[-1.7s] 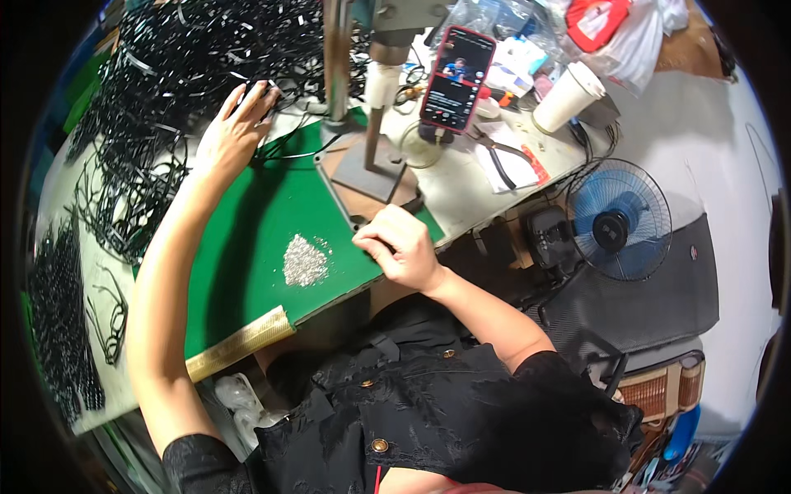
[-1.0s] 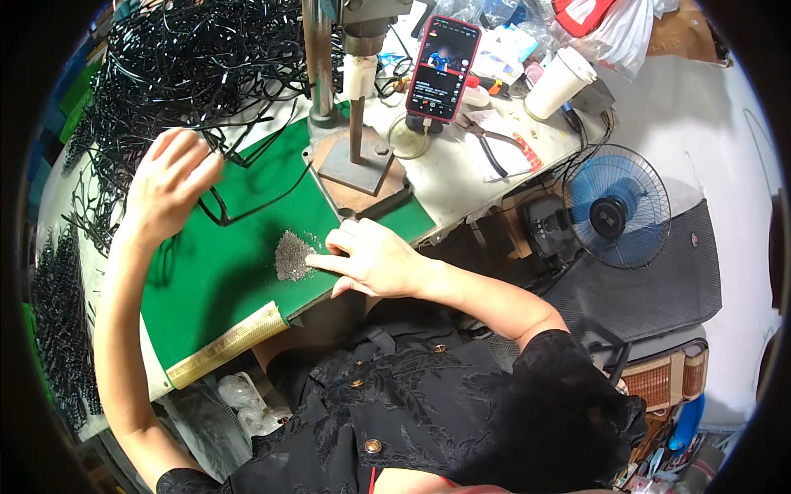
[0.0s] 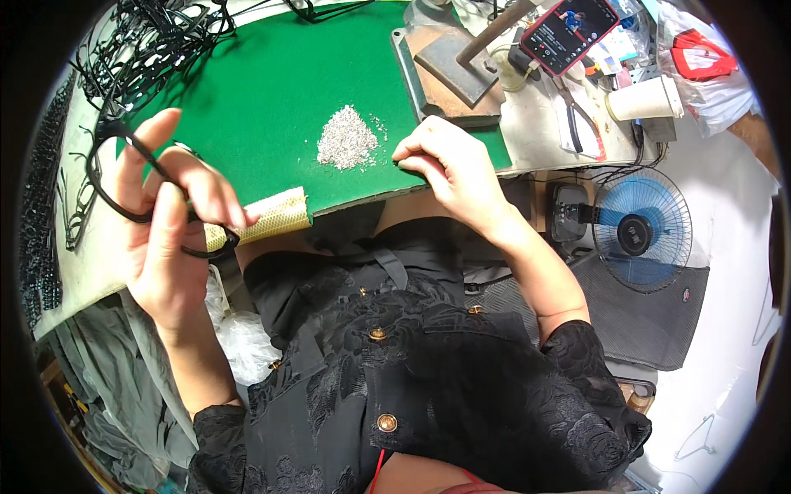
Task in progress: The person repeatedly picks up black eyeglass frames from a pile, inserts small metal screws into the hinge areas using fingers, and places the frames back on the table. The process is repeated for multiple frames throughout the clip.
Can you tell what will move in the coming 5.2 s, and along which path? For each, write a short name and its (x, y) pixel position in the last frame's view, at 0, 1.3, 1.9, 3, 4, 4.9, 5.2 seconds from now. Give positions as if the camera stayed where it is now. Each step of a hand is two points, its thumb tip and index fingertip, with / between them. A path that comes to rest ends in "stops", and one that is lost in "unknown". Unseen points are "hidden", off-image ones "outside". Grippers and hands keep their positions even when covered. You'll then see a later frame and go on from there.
black eyeglass frame: (161, 198) (224, 175) (430, 206) (453, 212) (305, 177) (312, 171) (326, 170)
left hand: (170, 196)/(180, 101) (248, 169)/(233, 100) (449, 241)/(459, 158) (468, 253)/(481, 178) (328, 188)/(342, 100) (339, 181)/(349, 103) (359, 176)/(366, 98)
right hand: (407, 162)/(409, 155) (390, 158)/(401, 147) (479, 123)/(478, 126) (509, 140)/(501, 133) (399, 162)/(406, 155) (388, 154)/(400, 148) (386, 156)/(399, 146)

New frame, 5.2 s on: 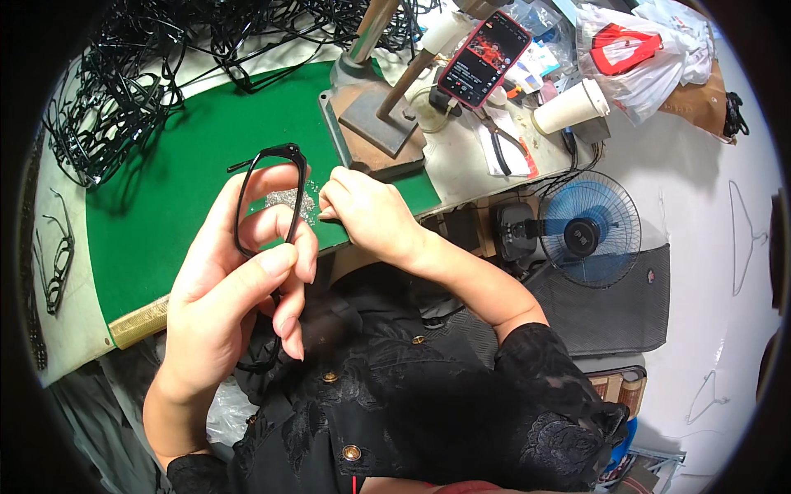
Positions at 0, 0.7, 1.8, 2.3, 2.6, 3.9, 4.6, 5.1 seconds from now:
black eyeglass frame: (266, 241) (376, 248) (373, 249) (381, 234) (381, 178) (447, 89) (458, 98) (449, 92)
press lever with red knob: outside outside outside outside hidden hidden hidden (673, 99)
left hand: (289, 244)/(293, 173) (391, 269)/(395, 207) (388, 271)/(396, 208) (406, 251)/(408, 197) (414, 187)/(412, 141) (465, 40)/(461, 37) (483, 49)/(465, 38) (481, 57)/(454, 53)
right hand: (325, 214)/(335, 203) (415, 182)/(408, 173) (404, 175)/(409, 172) (414, 158)/(416, 159) (416, 110)/(410, 117) (480, 111)/(460, 114) unknown

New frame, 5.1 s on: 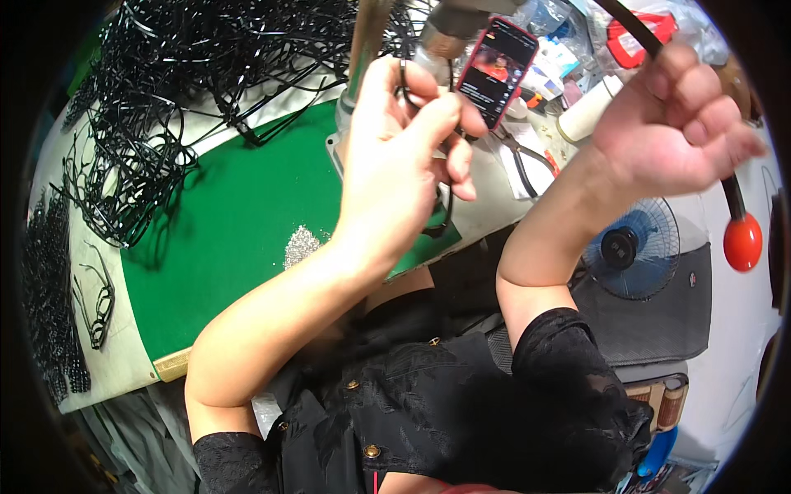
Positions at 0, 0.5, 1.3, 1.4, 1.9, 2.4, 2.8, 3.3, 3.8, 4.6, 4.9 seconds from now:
black eyeglass frame: (433, 142) (362, 128) (229, 234) (200, 249) (181, 305) (159, 325) (150, 334) (175, 309) (214, 292) (396, 295) (401, 293)
left hand: (461, 94)/(433, 93) (391, 144)/(375, 127) (244, 257)/(228, 218) (220, 279)/(198, 219) (130, 292)/(114, 265) (109, 327)/(132, 293) (116, 338)/(134, 339) (186, 315)/(169, 241) (219, 302)/(222, 244) (394, 345)/(399, 269) (398, 340)/(396, 267)

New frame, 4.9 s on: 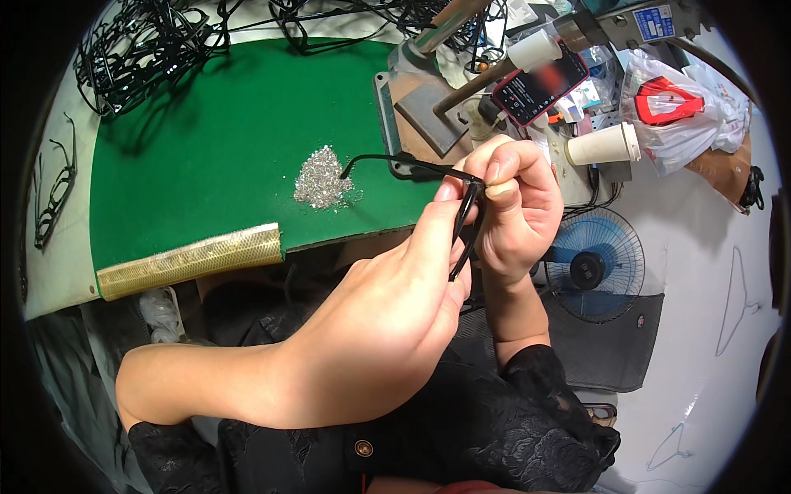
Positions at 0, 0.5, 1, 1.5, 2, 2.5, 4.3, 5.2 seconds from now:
black eyeglass frame: (465, 232) (470, 242) (468, 245) (468, 238) (477, 194) (498, 84) (541, 110) (491, 78)
left hand: (452, 281)/(460, 206) (467, 298)/(474, 229) (472, 298)/(481, 232) (469, 292)/(478, 224) (513, 206)/(501, 179) (546, 45)/(537, 41) (568, 88)/(561, 84) (527, 70)/(519, 56)
right hand: (495, 179)/(488, 176) (508, 190)/(489, 179) (505, 188)/(490, 178) (498, 182)/(493, 174) (538, 153)/(526, 125) (450, 178)/(449, 178) unknown

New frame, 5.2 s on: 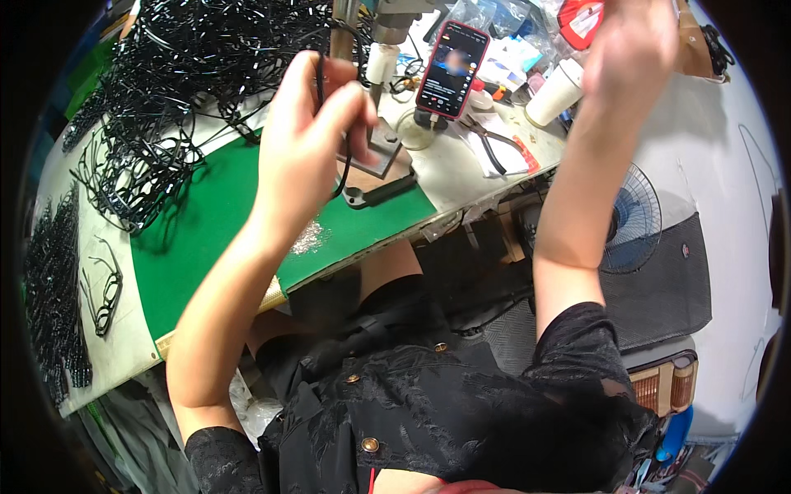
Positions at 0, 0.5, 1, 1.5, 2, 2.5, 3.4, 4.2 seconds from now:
black eyeglass frame: (336, 117) (338, 191) (153, 298) (109, 390) hidden hidden hidden hidden
left hand: (354, 95)/(352, 86) (337, 208)/(338, 189) (161, 296)/(157, 288) (102, 392)/(92, 377) (108, 336)/(77, 329) (97, 219)/(91, 214) unknown
right hand: outside (346, 159)/(343, 157) (451, 119)/(448, 101) (433, 158)/(429, 151) (410, 173)/(411, 173) (394, 195)/(394, 195) (421, 176)/(414, 163) (338, 273)/(322, 242)

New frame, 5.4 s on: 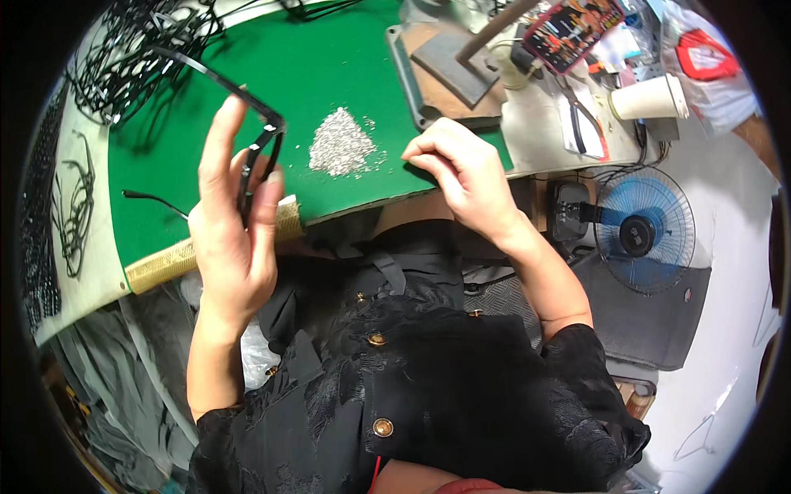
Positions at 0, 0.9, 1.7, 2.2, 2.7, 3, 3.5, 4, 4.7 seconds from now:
black eyeglass frame: (257, 167) (269, 165) (353, 143) (493, 228) (481, 225) (482, 228) (471, 244) (454, 245) (436, 244)
left hand: (265, 177)/(227, 103) (275, 190)/(256, 140) (379, 204)/(353, 95) (508, 275)/(505, 183) (479, 278)/(484, 198) (472, 280)/(475, 200) (470, 299)/(493, 219) (465, 293)/(488, 215) (451, 283)/(475, 202)
right hand: (417, 160)/(416, 157) (393, 175)/(399, 164) (434, 141)/(438, 145) (539, 156)/(523, 150) (507, 155)/(511, 158) (496, 163)/(504, 161) (500, 165)/(507, 165) (499, 170)/(509, 159) (483, 142)/(495, 146)

